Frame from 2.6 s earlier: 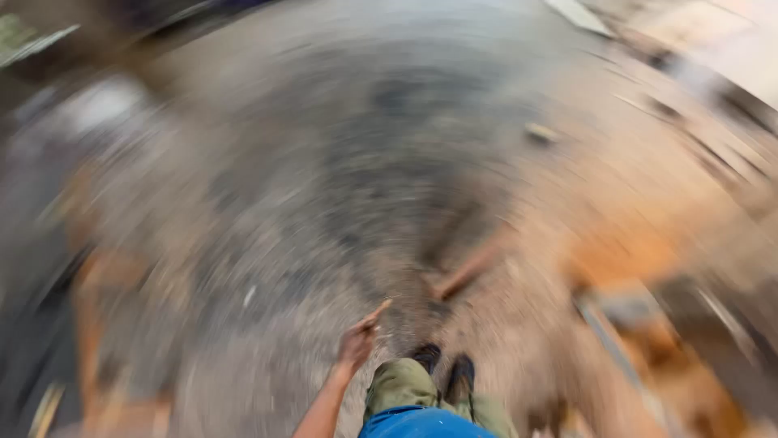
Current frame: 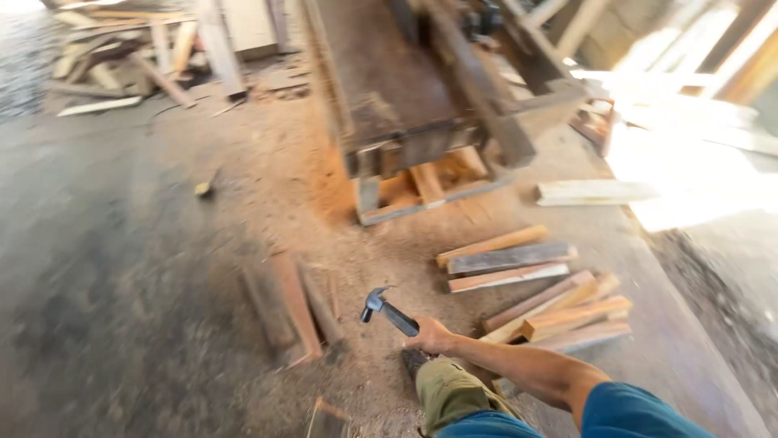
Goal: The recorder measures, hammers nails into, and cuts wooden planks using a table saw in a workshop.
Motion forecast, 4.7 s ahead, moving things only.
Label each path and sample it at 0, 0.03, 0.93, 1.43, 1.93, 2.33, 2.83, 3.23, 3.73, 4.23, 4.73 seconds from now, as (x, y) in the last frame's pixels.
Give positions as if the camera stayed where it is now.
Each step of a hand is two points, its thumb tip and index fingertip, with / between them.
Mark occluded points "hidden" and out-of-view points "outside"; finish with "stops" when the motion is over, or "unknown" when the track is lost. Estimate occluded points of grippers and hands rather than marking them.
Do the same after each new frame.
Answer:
claw hammer: (391, 313) (403, 304) (499, 238) (505, 189) (512, 178) (542, 69) (497, 48) (489, 59) (488, 61) (485, 61) (501, 75)
wooden plank with grey and orange faces: hidden hidden (444, 153) (456, 131) (449, 133) (439, 149) (454, 145) stops
long dark wooden saw fence: (474, 85) (474, 85) (474, 85) (475, 62) (469, 59) (462, 69) (466, 62) stops
right hand: (404, 345)/(412, 336) (413, 338)/(420, 330) (494, 252)/(497, 253) (492, 192)/(490, 190) (517, 193)/(517, 192) (541, 81)/(547, 74) (488, 57)/(492, 48) (491, 68)/(492, 61) (492, 69)/(492, 63) (487, 72)/(490, 63) (504, 87)/(504, 80)

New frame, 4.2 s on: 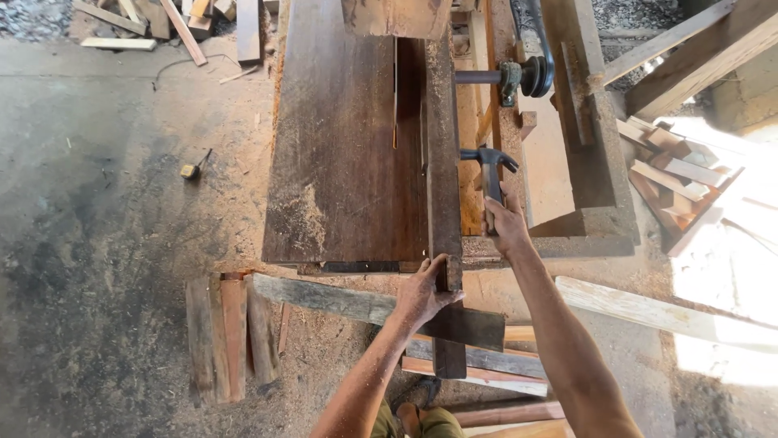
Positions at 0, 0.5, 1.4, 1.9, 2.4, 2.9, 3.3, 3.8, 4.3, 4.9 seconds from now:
claw hammer: (491, 178) (503, 211) (496, 188) (500, 180) (495, 176) (497, 194) (477, 274) (477, 275) (510, 280) (465, 297)
wooden plank with grey and orange faces: (379, 308) (380, 314) (382, 312) (383, 310) (382, 310) (380, 310) (375, 307) (378, 306) (421, 391) (437, 390)
left hand: (464, 298)/(446, 253) (462, 300)/(445, 254) (461, 300)/(442, 253) (461, 299)/(441, 250) (460, 298)/(440, 250) (460, 302)/(440, 253) (460, 301)/(444, 248) (460, 298)/(443, 245) (448, 349)/(425, 308) (447, 353)/(447, 339)
right hand: (486, 199)/(500, 180) (496, 235)/(509, 215) (490, 206)/(503, 189) (490, 203)/(505, 186) (482, 197)/(498, 178) (493, 235)/(514, 204) (496, 306)/(497, 264) (495, 305)/(486, 269) (512, 314)/(520, 280) (476, 329)/(475, 292)

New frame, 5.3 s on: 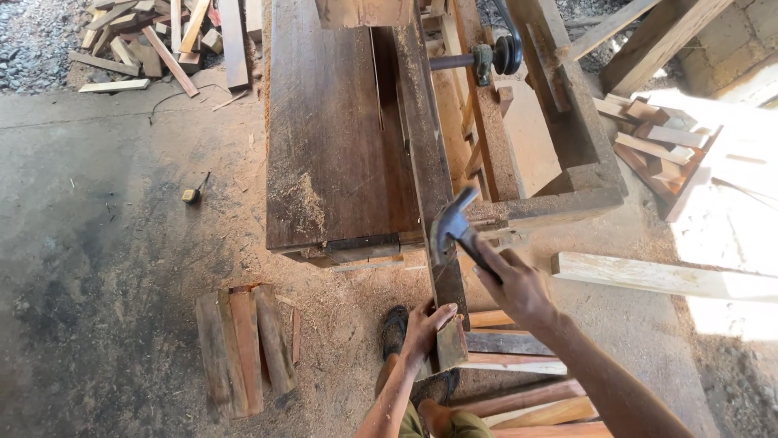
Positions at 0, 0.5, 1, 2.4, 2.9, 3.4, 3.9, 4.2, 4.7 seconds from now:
claw hammer: (468, 241) (473, 234) (460, 247) (456, 269) (574, 213) (575, 229) (488, 381) (507, 376) (564, 316)
wooden plank with grey and orange faces: (447, 346) (450, 352) (451, 358) (430, 364) (359, 398) (330, 357) (297, 349) (329, 337) (376, 280)
left hand: (451, 309)/(448, 297) (452, 313)/(450, 306) (453, 313)/(451, 306) (431, 318)/(424, 308) (362, 357)/(355, 339) (356, 322)/(353, 310) (325, 301)/(323, 314) (333, 287)/(341, 306) (340, 204)/(361, 220)
right hand: (480, 270)/(484, 236) (487, 267)/(496, 241) (476, 273)/(480, 238) (481, 297)/(489, 261) (567, 227)/(604, 210) (556, 218)/(566, 224) (484, 364)/(487, 370) (494, 394)/(511, 391) (386, 407)/(401, 379)

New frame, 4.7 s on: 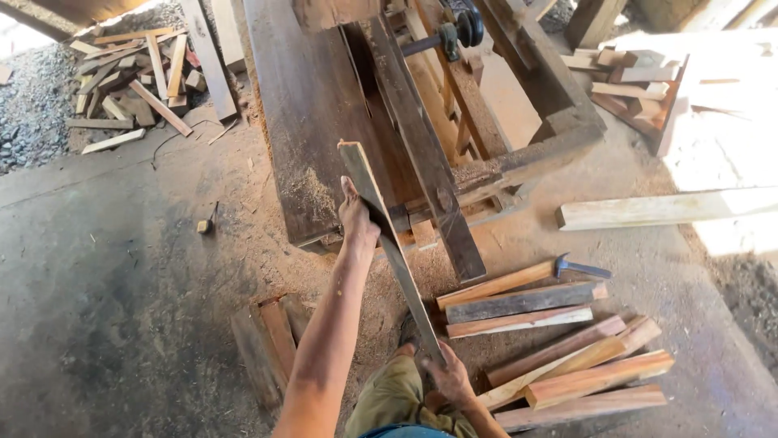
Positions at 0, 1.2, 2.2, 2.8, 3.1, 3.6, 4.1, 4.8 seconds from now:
wooden plank with grey and orange faces: (391, 249) (408, 200) (363, 326) outside outside outside outside outside
left hand: (346, 185)/(367, 196) (393, 162)/(382, 149) (313, 285)/(337, 273) outside outside outside outside outside
right hand: (424, 363)/(433, 337) (445, 291)/(440, 289) (481, 403)/(481, 368) outside outside outside outside outside

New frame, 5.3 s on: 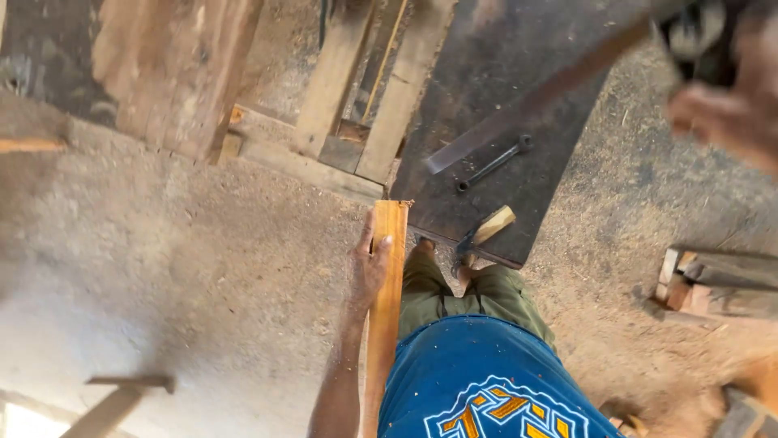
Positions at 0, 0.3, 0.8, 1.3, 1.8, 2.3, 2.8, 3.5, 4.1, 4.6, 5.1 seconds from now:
wooden plank with grey and orange faces: (384, 316) (405, 315) (437, 323) (436, 327) (437, 327) (436, 324) (434, 322) (429, 321) (426, 320) (388, 286) (395, 209)
combination square: (590, 67) (542, 240) (525, 263) (528, 265) (527, 261) (525, 261) (524, 261) (524, 260) (518, 259) (564, 196) (530, 74)
left hand: (386, 237)/(368, 208) (421, 238)/(411, 200) (453, 253)/(449, 211) (452, 254)/(448, 215) (451, 253)/(448, 216) (452, 253)/(446, 215) (451, 250)/(447, 213) (448, 250)/(444, 215) (445, 249)/(442, 214) (404, 201)/(403, 164) (427, 122)/(432, 81)
right hand: (672, 98)/(675, 92) (569, 287)/(575, 285) (541, 307)/(545, 308) (543, 307)/(543, 303) (542, 303)/(544, 302) (539, 302)/(540, 301) (537, 301)/(538, 300) (537, 299)/(536, 298) (531, 300)/(531, 301) (557, 241)/(562, 246) (536, 115)/(559, 118)

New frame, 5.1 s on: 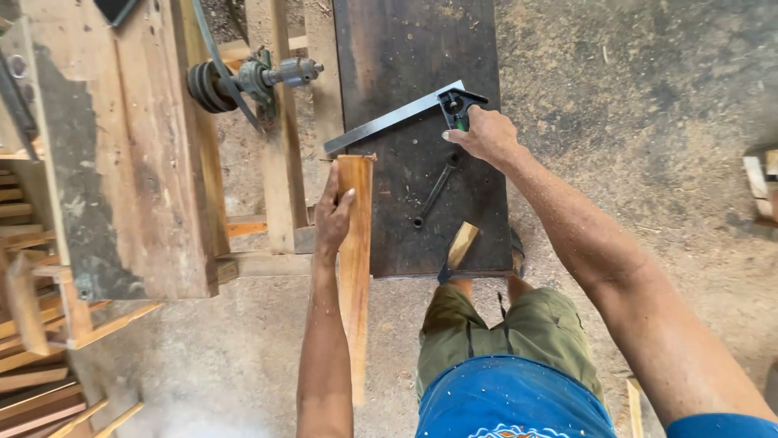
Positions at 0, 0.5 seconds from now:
wooden plank with grey and orange faces: (354, 274) (304, 260)
combination square: (419, 109) (336, 159)
left hand: (350, 192)/(334, 161) (405, 167)/(402, 136)
right hand: (449, 135)/(474, 125) (521, 304)/(525, 293)

